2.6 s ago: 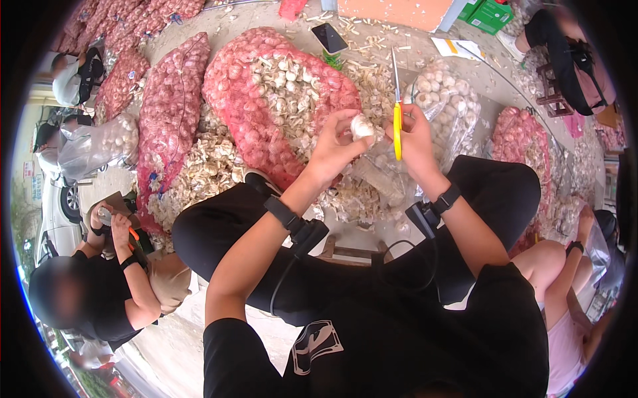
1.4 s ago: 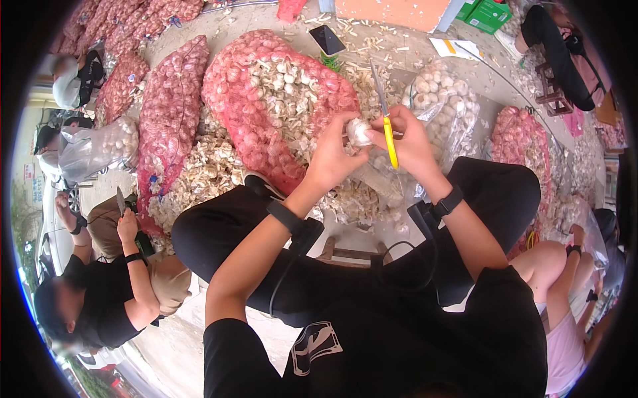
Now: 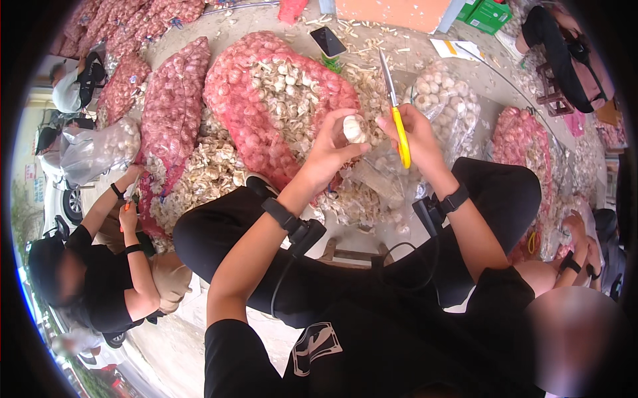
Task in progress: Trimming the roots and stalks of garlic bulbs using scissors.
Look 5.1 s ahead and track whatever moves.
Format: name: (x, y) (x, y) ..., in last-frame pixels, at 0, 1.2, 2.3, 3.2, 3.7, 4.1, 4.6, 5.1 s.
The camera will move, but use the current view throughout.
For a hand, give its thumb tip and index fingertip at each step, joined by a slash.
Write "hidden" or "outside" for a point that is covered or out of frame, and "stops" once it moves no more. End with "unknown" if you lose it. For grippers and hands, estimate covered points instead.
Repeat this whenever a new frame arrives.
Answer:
scissors with yellow and orange handles: (395, 107) (390, 146) (390, 149) (408, 134) (412, 131) (406, 139) (384, 147) (385, 142)
small white garlic bulb: (355, 128) (351, 118) (349, 117) (335, 129) (340, 126) (330, 121) (336, 127) (334, 126)
left hand: (365, 149)/(356, 113) (358, 129)/(349, 107) (359, 128)/(347, 109) (318, 106)/(348, 122) (332, 106)/(345, 114) (317, 101)/(349, 117) stops
right hand: (377, 123)/(389, 122) (379, 158)/(403, 151) (384, 159)/(407, 149) (397, 142)/(419, 144) (397, 142)/(418, 140) (393, 155)/(410, 137) (383, 162)/(397, 137) (381, 153)/(399, 145)

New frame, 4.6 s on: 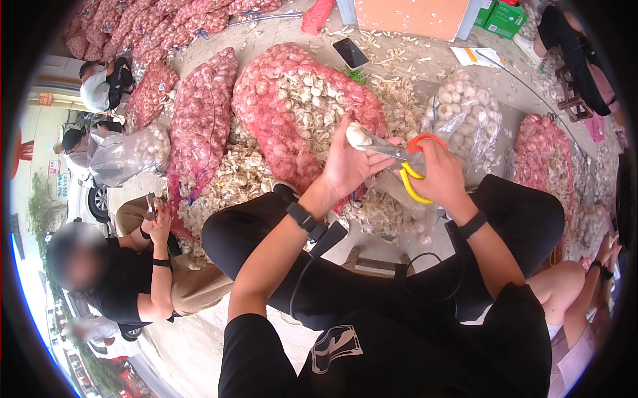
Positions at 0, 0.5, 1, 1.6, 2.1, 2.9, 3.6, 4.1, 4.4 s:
scissors with yellow and orange handles: (404, 156) (405, 151) (426, 127) (438, 120) (452, 130) (422, 148) (337, 100) (318, 91) (329, 90)
left hand: (341, 115)/(384, 131) (340, 116)/(380, 125) (393, 168)/(388, 161) (404, 202)/(400, 194) (422, 203)/(416, 201) (389, 191)/(382, 187) (367, 195)/(369, 184) (365, 177)/(365, 165) (365, 175)/(365, 162)
right hand: (403, 171)/(416, 146) (402, 162)/(419, 154) (420, 137)/(436, 139) (430, 135)/(447, 133) (444, 142)/(463, 143) (425, 163)/(437, 157) (335, 108)/(347, 96) (319, 94)/(321, 85) (327, 94)/(335, 84)

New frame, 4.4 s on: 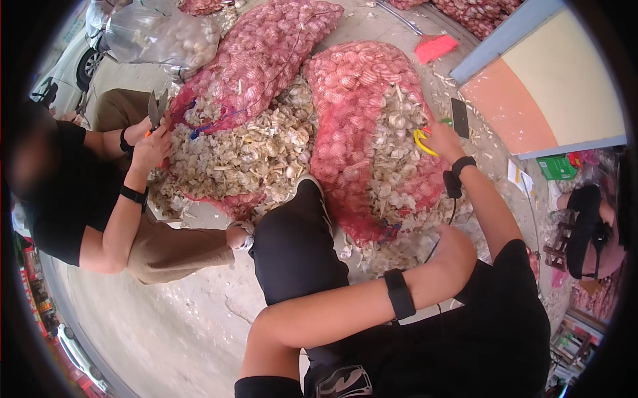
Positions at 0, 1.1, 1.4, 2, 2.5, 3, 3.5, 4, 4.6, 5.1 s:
scissors with yellow and orange handles: (423, 136) (466, 237) (466, 237) (466, 235) (453, 239) (474, 232) (466, 235) stops
garlic bulb with dry stalk: hidden (449, 193) (447, 191) (441, 189) (446, 204) (437, 197) (437, 199) (434, 197) (437, 200) (438, 203)
left hand: (450, 264)/(451, 251) (460, 215)/(454, 180) (457, 209)/(451, 174) (455, 209)/(446, 168) (451, 219)/(452, 182) (446, 213)/(439, 174) (442, 217)/(438, 180) (437, 217)/(438, 182) (436, 215)/(442, 180) (434, 217)/(446, 184)
right hand: (420, 139)/(430, 136) (459, 249)/(460, 246) (462, 247)/(462, 245) (456, 252)/(464, 239) (444, 253)/(454, 245) (466, 240)/(464, 239) (458, 250)/(478, 235) (461, 248)/(473, 241) (461, 255)/(475, 241) (464, 253)/(474, 242)

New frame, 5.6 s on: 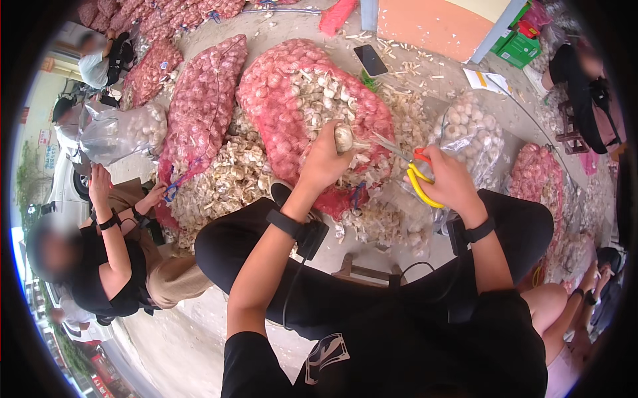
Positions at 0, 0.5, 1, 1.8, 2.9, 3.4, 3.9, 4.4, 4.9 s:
scissors with yellow and orange handles: (411, 158) (405, 161) (406, 165) (418, 156) (416, 160) (420, 154) (400, 163) (394, 177) (423, 152)
garlic bulb with dry stalk: (343, 137) (352, 141) (352, 143) (368, 144) (343, 127) (351, 120) (369, 130) (372, 147) (384, 156)
left hand: (352, 151)/(337, 121) (353, 156)/(348, 123) (360, 153)/(356, 132) (366, 147)/(366, 132) (333, 119)/(350, 115) (346, 122)/(345, 106) (378, 145)/(363, 117) (379, 160)/(365, 134) (389, 174)/(385, 142)
right hand: (410, 177)/(423, 153) (410, 178)/(418, 159) (416, 180)/(420, 165) (425, 169)/(431, 158) (410, 176)/(423, 175) (414, 176)/(427, 161) (393, 188)/(409, 170) (386, 190)/(397, 191) (402, 165)/(410, 171)

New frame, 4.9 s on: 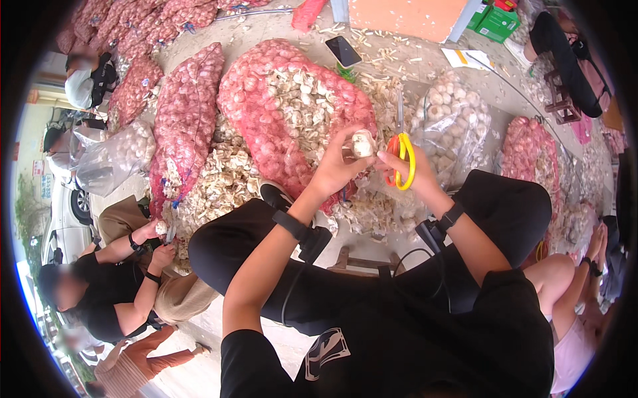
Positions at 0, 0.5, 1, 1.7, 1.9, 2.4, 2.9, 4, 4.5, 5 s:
scissors with yellow and orange handles: (402, 136) (407, 134) (411, 132) (412, 132) (411, 134) (409, 136) (414, 141) (418, 136) (434, 127) (438, 140)
garlic bulb with dry stalk: (362, 145) (377, 153) (387, 154) (387, 154) (386, 156) (384, 159) (390, 150) (390, 151) (401, 146) (416, 149)
left hand: (369, 162)/(361, 130) (375, 172)/(375, 136) (376, 160)/(381, 142) (379, 160)/(379, 146) (373, 154)/(372, 147) (370, 153)/(369, 146) (385, 162)/(382, 141) (379, 144)/(374, 140) (391, 147)/(380, 146) (409, 168)/(396, 142)
right hand: (381, 152)/(390, 157) (383, 152)/(390, 150) (390, 149)/(390, 139) (388, 156)/(390, 139) (385, 159)/(390, 144) (386, 155)/(383, 146) (402, 141)/(392, 141) (379, 169)/(399, 135) (397, 160)/(404, 134) (432, 138)/(415, 132)

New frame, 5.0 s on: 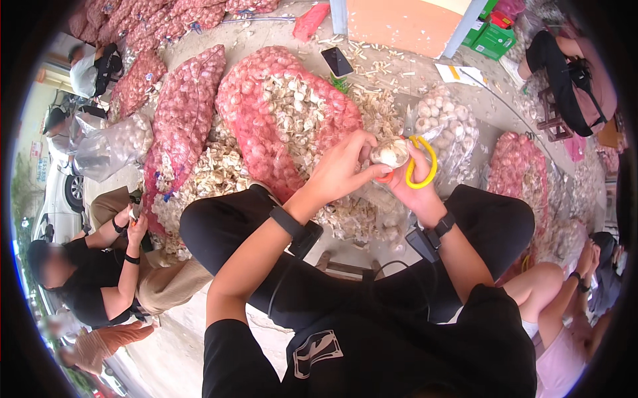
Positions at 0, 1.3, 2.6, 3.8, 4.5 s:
scissors with yellow and orange handles: (414, 144) (395, 137) (462, 127) (538, 138) (544, 144)
garlic bulb with dry stalk: (391, 152) (367, 158) hidden hidden hidden
clear plastic bag with a few garlic bulbs: (382, 211) (382, 211) (404, 188) (416, 182) (429, 185)
left hand: (382, 169)/(372, 145) (373, 163)/(377, 138) (373, 197)/(370, 180) (385, 167)/(386, 167) (375, 186)/(372, 187)
right hand: (407, 142)/(392, 137) (383, 146)/(380, 151) (447, 135)/(440, 137) (527, 141)/(517, 133) (532, 148)/(523, 139)

